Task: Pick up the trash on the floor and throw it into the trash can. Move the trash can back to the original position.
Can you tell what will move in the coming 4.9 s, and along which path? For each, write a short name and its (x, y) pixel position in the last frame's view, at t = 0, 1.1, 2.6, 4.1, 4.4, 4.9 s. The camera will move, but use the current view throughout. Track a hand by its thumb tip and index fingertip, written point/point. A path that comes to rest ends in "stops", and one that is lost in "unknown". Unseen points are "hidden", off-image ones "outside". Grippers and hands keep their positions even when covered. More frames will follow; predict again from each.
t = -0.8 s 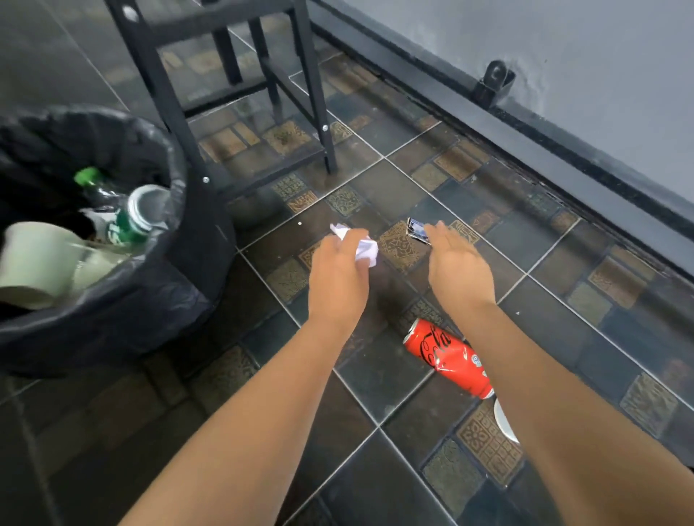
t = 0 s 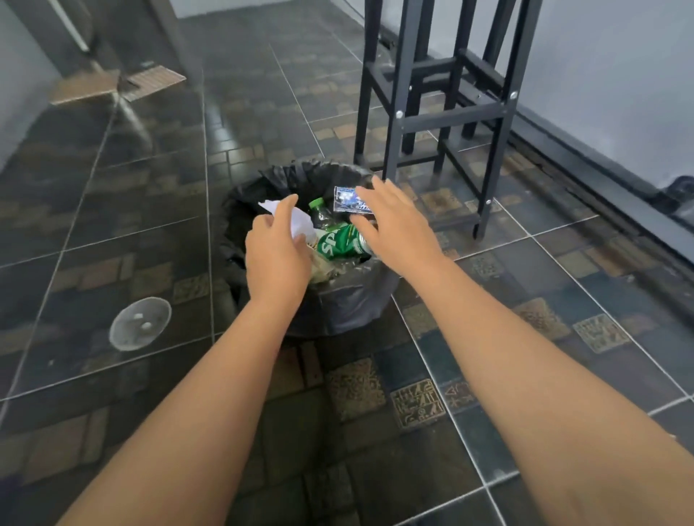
crumpled white paper: (291, 218) hidden hidden (319, 290) (371, 208) hidden
red Coca-Cola can: (580, 455) (580, 455) (352, 159) (299, 221) (341, 108) hidden
white paper cup: outside outside (421, 153) (339, 197) (424, 65) hidden
trash can with black liner: (312, 249) (312, 249) (312, 249) (325, 246) (372, 204) hidden
left hand: (297, 233)/(290, 195) (587, 401)/(583, 357) (357, 193)/(317, 156) (249, 249)/(239, 214) (239, 135)/(235, 78) unknown
right hand: (357, 213)/(359, 185) (631, 411)/(651, 383) (418, 168)/(452, 128) (398, 212)/(401, 178) (547, 75)/(551, 14) unknown

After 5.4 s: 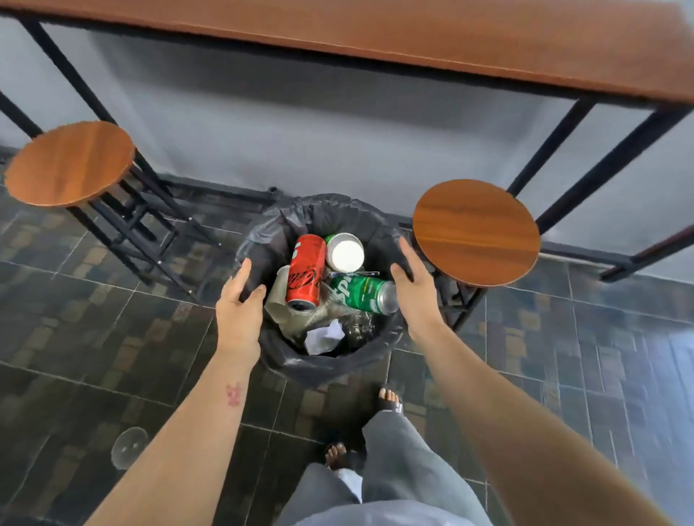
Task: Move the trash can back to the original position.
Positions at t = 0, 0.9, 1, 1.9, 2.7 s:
crumpled white paper: (324, 337) (623, 389) (648, 378) (679, 270) (561, 287)
red Coca-Cola can: (306, 272) (624, 319) (651, 311) (653, 230) (544, 262)
white paper cup: (345, 253) (678, 322) outside (680, 220) (558, 253)
trash can with black liner: (324, 287) (652, 346) (676, 337) (680, 235) (559, 264)
left hand: (262, 285)/(249, 257) (582, 309)/(573, 282) (608, 301)/(598, 275) (631, 234)/(617, 224) (529, 266)/(521, 264)
right hand: (394, 266)/(398, 238) outside outside outside (579, 257)/(577, 247)

